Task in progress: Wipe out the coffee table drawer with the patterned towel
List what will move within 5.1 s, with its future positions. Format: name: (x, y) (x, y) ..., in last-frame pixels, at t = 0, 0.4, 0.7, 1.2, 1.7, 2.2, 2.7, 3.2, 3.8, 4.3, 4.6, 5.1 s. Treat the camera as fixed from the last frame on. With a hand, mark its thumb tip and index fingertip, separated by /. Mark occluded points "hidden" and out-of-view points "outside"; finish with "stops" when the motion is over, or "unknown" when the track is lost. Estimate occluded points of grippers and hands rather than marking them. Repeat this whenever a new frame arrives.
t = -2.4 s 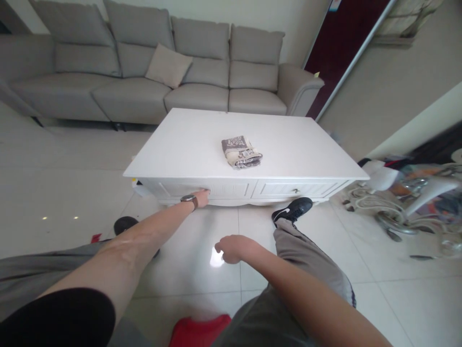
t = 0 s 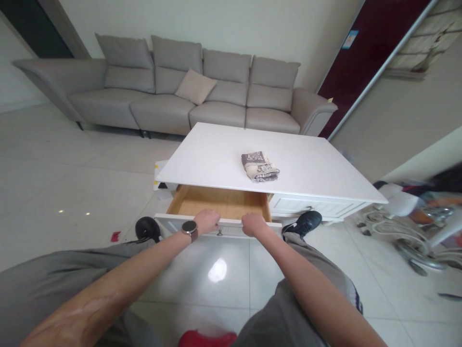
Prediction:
white-fronted wooden drawer: (219, 210) (218, 214) (217, 219) (215, 225) stops
brown and cream patterned towel: (259, 167) (259, 167) (259, 167) (259, 167) (261, 180) (238, 178) (216, 190) (218, 208) (219, 210) (220, 217) (218, 208) (215, 226)
left hand: (216, 225)/(215, 225) (221, 236)/(217, 234) (225, 246)/(219, 239) (258, 192)/(258, 171) (254, 191)/(255, 183) (229, 177)/(234, 176) (208, 186)/(214, 176) (216, 204)/(222, 203) (216, 213)/(224, 206) (216, 211)/(222, 208) (218, 205)/(222, 202) (215, 207)/(218, 192)

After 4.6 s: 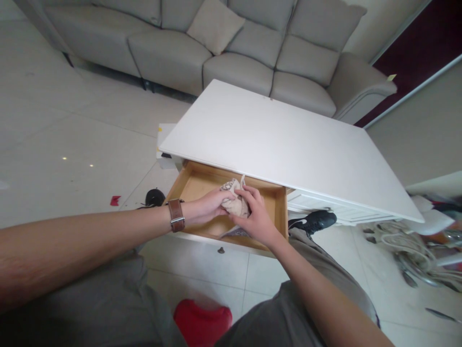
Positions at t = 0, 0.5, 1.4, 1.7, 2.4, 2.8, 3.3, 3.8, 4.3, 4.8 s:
brown and cream patterned towel: (235, 201) (231, 224) (231, 219) (233, 203) (234, 205) (231, 198) (227, 207) (223, 212) (226, 208) (228, 206)
left hand: (236, 198)/(241, 195) (235, 204)/(239, 182) (237, 210)/(242, 202) unknown
right hand: (233, 216)/(233, 193) (240, 215)/(240, 199) (239, 206)/(250, 193) (243, 197)/(255, 189) (246, 195)/(247, 209) (243, 200)/(239, 204) (254, 195)/(254, 193) (249, 203)/(253, 206) (232, 213)/(236, 207) (246, 204)/(241, 206)

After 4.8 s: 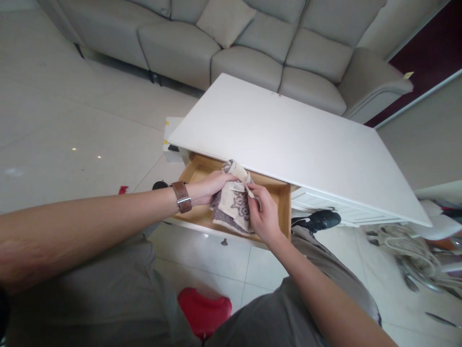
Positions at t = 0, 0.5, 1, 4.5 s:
brown and cream patterned towel: (234, 199) (231, 192) (246, 195) (222, 172)
left hand: (241, 181)/(243, 181) (236, 175)/(241, 177) (244, 177)/(245, 181) (214, 231)/(215, 233)
right hand: (252, 197)/(246, 199) (232, 211)/(232, 205) (239, 201)/(244, 186) (222, 177)/(224, 164)

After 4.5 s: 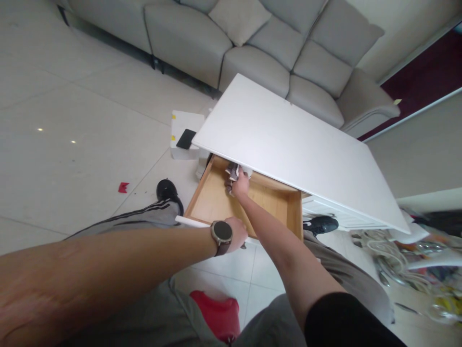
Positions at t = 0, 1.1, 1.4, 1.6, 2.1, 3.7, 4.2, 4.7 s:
brown and cream patterned towel: (237, 175) (230, 175) (217, 173) (228, 184) (273, 200) (220, 200) (273, 207) (270, 232)
right hand: (237, 181)/(239, 167) (227, 176)/(236, 165) (218, 181)/(216, 162) (235, 189)/(226, 180) (276, 208)/(271, 196) (230, 214)/(216, 211) (277, 214)/(272, 208) (271, 234)/(267, 232)

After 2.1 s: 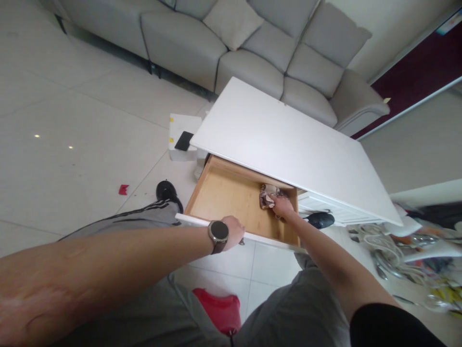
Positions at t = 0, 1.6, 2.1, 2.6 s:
brown and cream patterned towel: (271, 198) (219, 198) (271, 205) (268, 228)
right hand: (274, 205)/(269, 194) (229, 212)/(215, 209) (275, 211)/(270, 206) (269, 230)/(265, 228)

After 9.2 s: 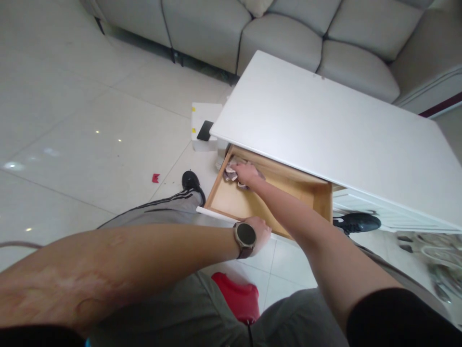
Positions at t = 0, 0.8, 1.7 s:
brown and cream patterned towel: (239, 173) (249, 172) (220, 185)
right hand: (237, 176)/(232, 172) (247, 170)/(247, 168) (227, 195)/(219, 186)

